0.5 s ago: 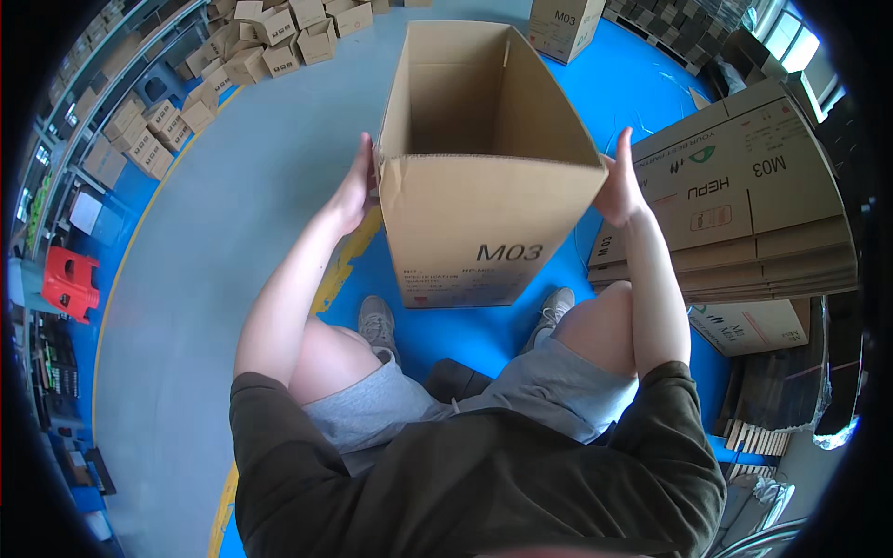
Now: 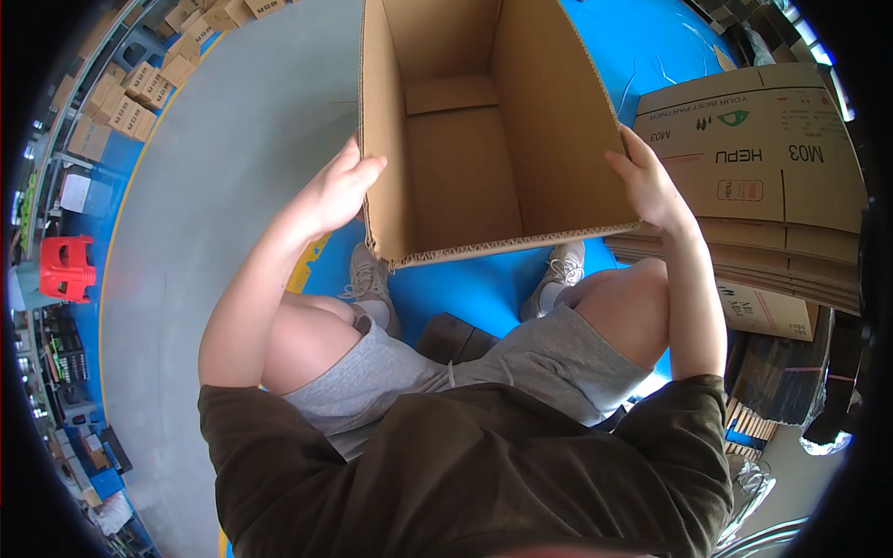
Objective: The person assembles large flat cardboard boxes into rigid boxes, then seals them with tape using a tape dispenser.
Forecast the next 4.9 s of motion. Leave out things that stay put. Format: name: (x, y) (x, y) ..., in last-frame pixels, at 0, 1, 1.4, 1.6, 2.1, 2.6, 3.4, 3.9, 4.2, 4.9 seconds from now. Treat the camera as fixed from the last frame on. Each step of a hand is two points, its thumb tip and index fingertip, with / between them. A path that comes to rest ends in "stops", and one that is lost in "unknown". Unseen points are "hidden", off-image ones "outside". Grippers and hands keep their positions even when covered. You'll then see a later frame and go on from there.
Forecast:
open M03 cardboard box: (486, 126) (479, 216) (476, 234) (475, 231) (476, 226) (359, 170) (364, 167) (472, 100) (509, 98) (576, 98)
left hand: (381, 160)/(384, 134) (368, 186)/(380, 157) (364, 183)/(364, 158) (365, 181)/(360, 156) (337, 216)/(326, 171) (211, 178)/(213, 160) unknown
right hand: (613, 150)/(603, 123) (614, 202)/(610, 154) (620, 217)/(620, 167) (620, 225)/(625, 168) (595, 230)/(611, 167) (559, 178)/(565, 178) (513, 231)/(505, 174) (485, 361)/(454, 294) (494, 348)/(472, 278) (510, 231)/(511, 182)

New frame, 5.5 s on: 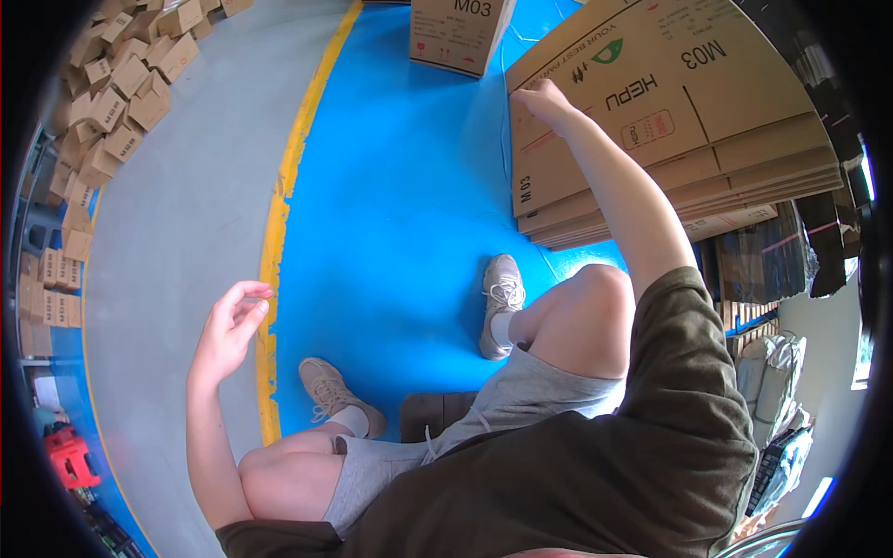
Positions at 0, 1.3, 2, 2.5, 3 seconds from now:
flat HEPU M03 cardboard box: (649, 88) (658, 102) (647, 92) (637, 88) (624, 78)
left hand: (262, 305)/(264, 293) (250, 326)/(254, 313) (249, 327)/(252, 314) (255, 322)/(259, 312) (257, 321)/(259, 313)
right hand: (507, 95)/(530, 89) (654, 131)/(698, 148) (666, 115)/(692, 135) (665, 92)/(692, 114) (700, 94)/(696, 88)

